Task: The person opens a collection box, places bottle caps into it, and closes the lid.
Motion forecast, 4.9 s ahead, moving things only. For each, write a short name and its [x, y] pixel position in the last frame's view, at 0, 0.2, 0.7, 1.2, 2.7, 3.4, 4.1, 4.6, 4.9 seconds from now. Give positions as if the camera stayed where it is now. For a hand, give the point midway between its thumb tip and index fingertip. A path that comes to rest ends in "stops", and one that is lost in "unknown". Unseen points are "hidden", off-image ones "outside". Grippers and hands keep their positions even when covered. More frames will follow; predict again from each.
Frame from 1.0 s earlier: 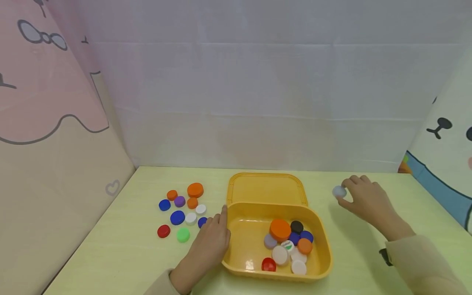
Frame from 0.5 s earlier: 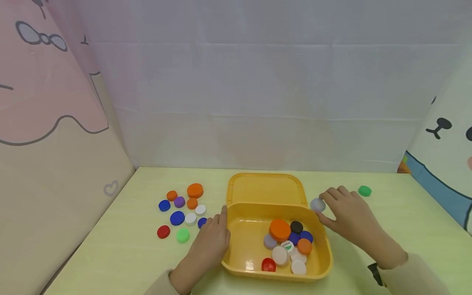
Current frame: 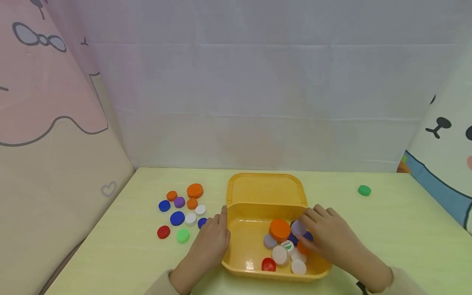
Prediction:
pale lavender bottle cap: [299, 228] [297, 232] [295, 237] [294, 237] [293, 244] stops
right hand: [299, 231] [296, 235] [293, 239] [293, 238] [345, 196] [365, 191] stops

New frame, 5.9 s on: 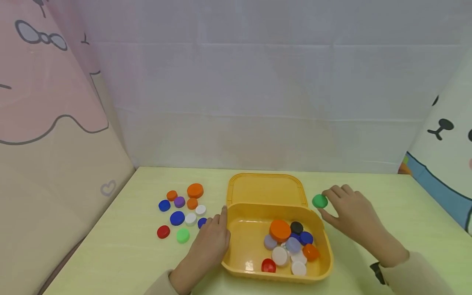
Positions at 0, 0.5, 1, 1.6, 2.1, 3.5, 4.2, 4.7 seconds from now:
dark green bottle cap: [319, 201] [290, 227] [275, 243] [271, 246] [235, 260] stops
left hand: [227, 217] [226, 217] [227, 217] [227, 217] [227, 217] [226, 217] [202, 206] [187, 228]
right hand: [322, 207] [290, 230] [276, 246] [269, 249] [271, 250] [311, 218] [315, 222] [314, 222]

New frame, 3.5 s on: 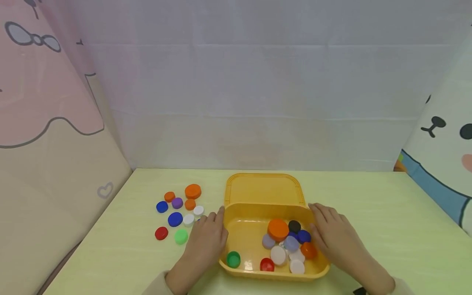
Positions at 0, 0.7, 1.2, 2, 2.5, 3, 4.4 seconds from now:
light green bottle cap: [181, 236] [181, 236] [181, 236] [180, 236] [183, 229] [209, 209] [251, 240]
left hand: [224, 217] [201, 206] [186, 229] [179, 239] [182, 231] [207, 214] [250, 243]

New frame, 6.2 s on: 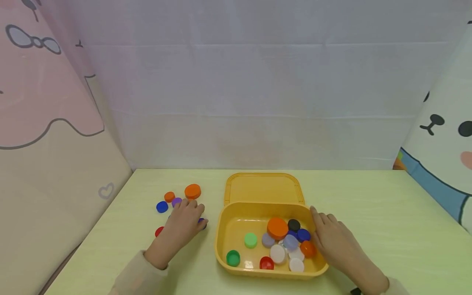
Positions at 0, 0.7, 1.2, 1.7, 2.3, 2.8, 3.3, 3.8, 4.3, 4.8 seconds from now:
dark blue bottle cap: [201, 221] [202, 224] [203, 221] [213, 209] [243, 216] [248, 225] [247, 229] stops
left hand: [202, 220] [202, 225] [202, 222] [211, 213] [240, 218] [246, 226] [242, 225] [241, 226] [234, 220] [198, 211]

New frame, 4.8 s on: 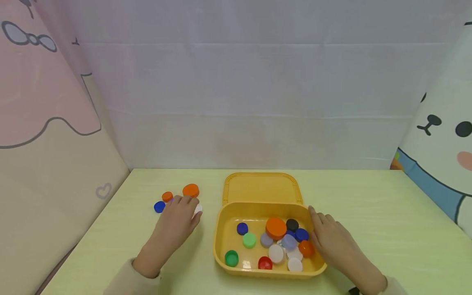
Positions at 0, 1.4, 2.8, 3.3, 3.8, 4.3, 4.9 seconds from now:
red bottle cap: hidden [160, 232] [219, 209] [244, 228] [244, 235] stops
left hand: [197, 211] [158, 236] [219, 211] [243, 228] [242, 237] [240, 236] [240, 227]

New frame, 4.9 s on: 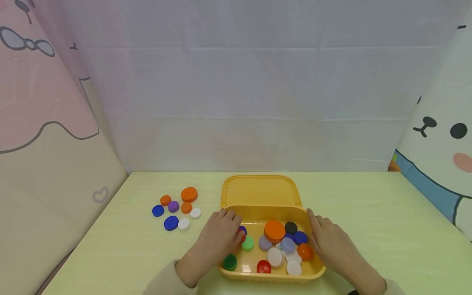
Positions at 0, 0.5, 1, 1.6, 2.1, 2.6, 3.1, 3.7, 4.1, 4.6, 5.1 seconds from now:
white bottle cap: [184, 224] [184, 224] [184, 224] [184, 224] [183, 223] [186, 220] [204, 215] [233, 224] [244, 237] [247, 245] [247, 250]
left hand: [239, 231] [221, 216] [193, 215] [185, 224] [182, 226] [186, 224] [203, 218] [232, 226] [243, 239] [245, 246] [244, 249]

